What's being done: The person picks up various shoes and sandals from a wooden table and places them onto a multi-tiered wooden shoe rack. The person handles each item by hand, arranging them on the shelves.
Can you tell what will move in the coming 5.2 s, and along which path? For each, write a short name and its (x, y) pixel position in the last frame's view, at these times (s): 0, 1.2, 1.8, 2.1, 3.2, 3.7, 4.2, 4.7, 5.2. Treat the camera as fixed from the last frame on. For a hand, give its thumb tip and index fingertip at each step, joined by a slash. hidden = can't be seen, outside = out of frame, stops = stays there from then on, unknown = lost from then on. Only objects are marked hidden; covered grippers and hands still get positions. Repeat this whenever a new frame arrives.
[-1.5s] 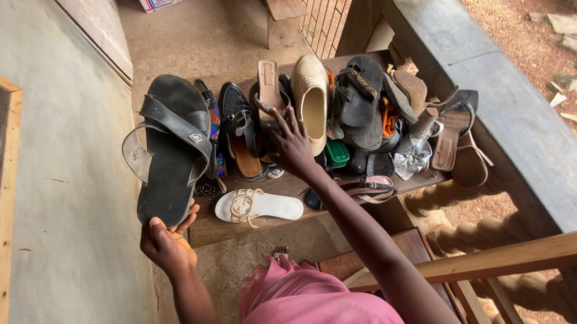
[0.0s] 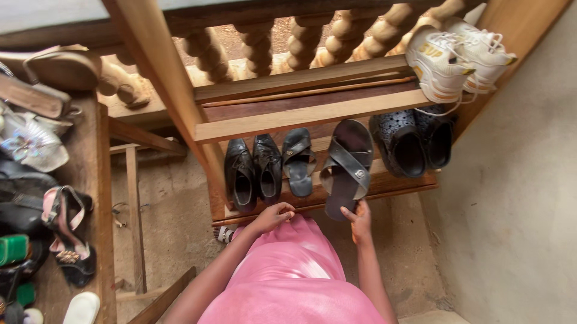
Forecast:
black cross-strap slide sandal: (347, 167) (289, 165) (295, 168) stops
colourful beaded heeled mule: outside outside outside outside outside outside (206, 46) outside outside
left hand: (292, 215)/(293, 211) (288, 211)/(288, 210) (225, 227)/(228, 223) (150, 261)/(152, 249) outside outside (293, 145)/(252, 104) outside (405, 42)/(409, 11)
right hand: (340, 209)/(350, 191) (295, 190)/(299, 178) (270, 202)/(276, 193) (168, 267)/(165, 257) outside outside (268, 148)/(296, 121) outside outside

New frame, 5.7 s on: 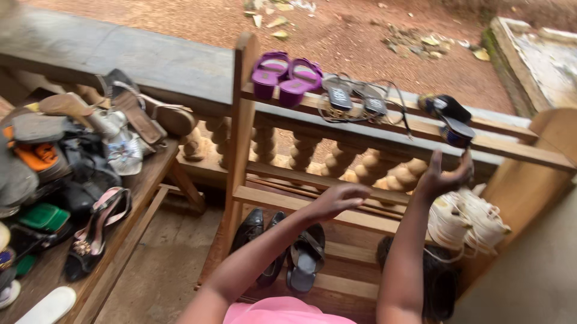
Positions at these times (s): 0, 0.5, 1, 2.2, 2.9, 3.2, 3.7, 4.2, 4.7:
colourful beaded heeled mule: hidden hidden hidden (69, 239) (167, 232) (260, 192) (453, 87) (429, 114) (428, 114)
left hand: (362, 201)/(371, 191) (146, 262)/(157, 248) (55, 290)/(60, 272) outside/(12, 272) (193, 285)/(204, 255) (258, 256)/(266, 220) (452, 157)/(430, 112) (444, 160)/(417, 125) (414, 178)/(405, 150)
right hand: (438, 151)/(466, 152) (212, 249)/(211, 245) (71, 268)/(63, 248) (101, 249)/(95, 259) (200, 276)/(191, 268) (276, 261)/(270, 246) (471, 150)/(452, 139) (450, 137)/(435, 138) (431, 157)/(411, 162)

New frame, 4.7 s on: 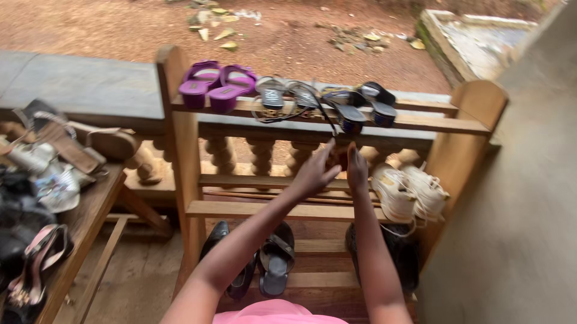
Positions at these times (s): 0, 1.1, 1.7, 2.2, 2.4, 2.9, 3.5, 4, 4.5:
left hand: (339, 169)/(329, 144) outside/(68, 317) outside outside outside outside outside outside outside
right hand: (353, 147)/(339, 154) outside outside outside outside outside outside outside outside

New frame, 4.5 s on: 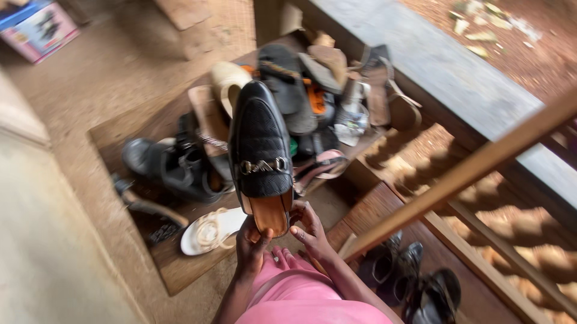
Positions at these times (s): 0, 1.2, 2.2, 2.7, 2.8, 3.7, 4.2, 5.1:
black backless loafer with metal buckle: (261, 158) outside (492, 225) (486, 234) stops
tan and grey thong sandal with sparkly strap: (212, 131) (212, 131) (212, 131) (212, 131) (212, 131) (212, 131) (243, 143) (224, 188)
left hand: (269, 230)/(269, 215) outside/(501, 320) (434, 228)/(432, 231) (352, 257)/(355, 257) (340, 254)/(343, 253) (249, 234)/(254, 228) (237, 228)/(243, 222) (226, 224)/(228, 214)
right hand: (292, 229)/(287, 207) outside (449, 244)/(435, 238) (373, 266)/(372, 268) (364, 259)/(362, 260) (291, 209)/(290, 202) (265, 168)/(264, 170) (259, 217)/(258, 206)

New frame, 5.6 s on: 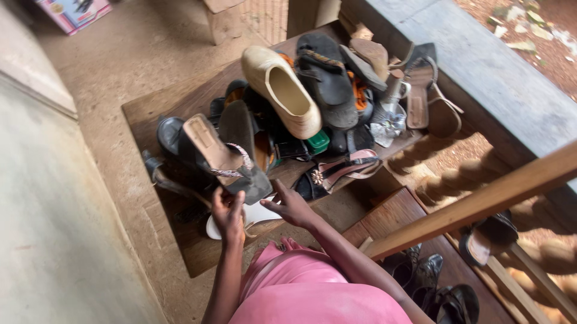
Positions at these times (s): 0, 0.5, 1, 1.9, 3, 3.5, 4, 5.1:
cream rubber sneaker: (280, 92) (280, 92) (280, 92) (280, 92) (296, 88) (289, 88) (283, 96) (423, 142)
left hand: (241, 191)/(227, 181) (224, 174)/(217, 165) (232, 162)/(222, 154) (161, 229)/(146, 221) (198, 200)/(196, 191) (254, 157)/(250, 142) (287, 138)/(274, 109) (390, 235)/(386, 234)
right hand: (261, 202)/(268, 183) (298, 211)/(301, 197) (312, 230)/(312, 221) (359, 116)/(368, 114) (324, 112)/(326, 112) (303, 129)/(307, 115) (314, 142)/(319, 126) (408, 252)/(419, 206)

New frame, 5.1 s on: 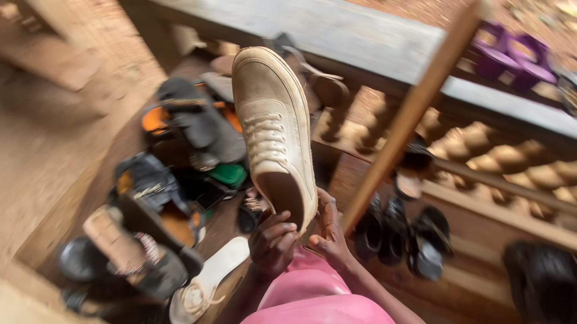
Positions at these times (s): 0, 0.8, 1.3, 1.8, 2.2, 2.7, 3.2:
cream rubber sneaker: (275, 140) (470, 302) (514, 291) (504, 273) (504, 273) (504, 273) hidden
left hand: (300, 231)/(292, 234) (451, 314)/(455, 313) (480, 319)/(480, 314) (461, 298)/(458, 294) (411, 240)/(411, 237) (311, 211)/(317, 207) (299, 192)/(304, 188)
right hand: (313, 240)/(314, 189) outside (527, 320)/(523, 320) (498, 304)/(525, 303) (423, 238)/(421, 231) (332, 166)/(332, 156) (331, 89)/(340, 80)

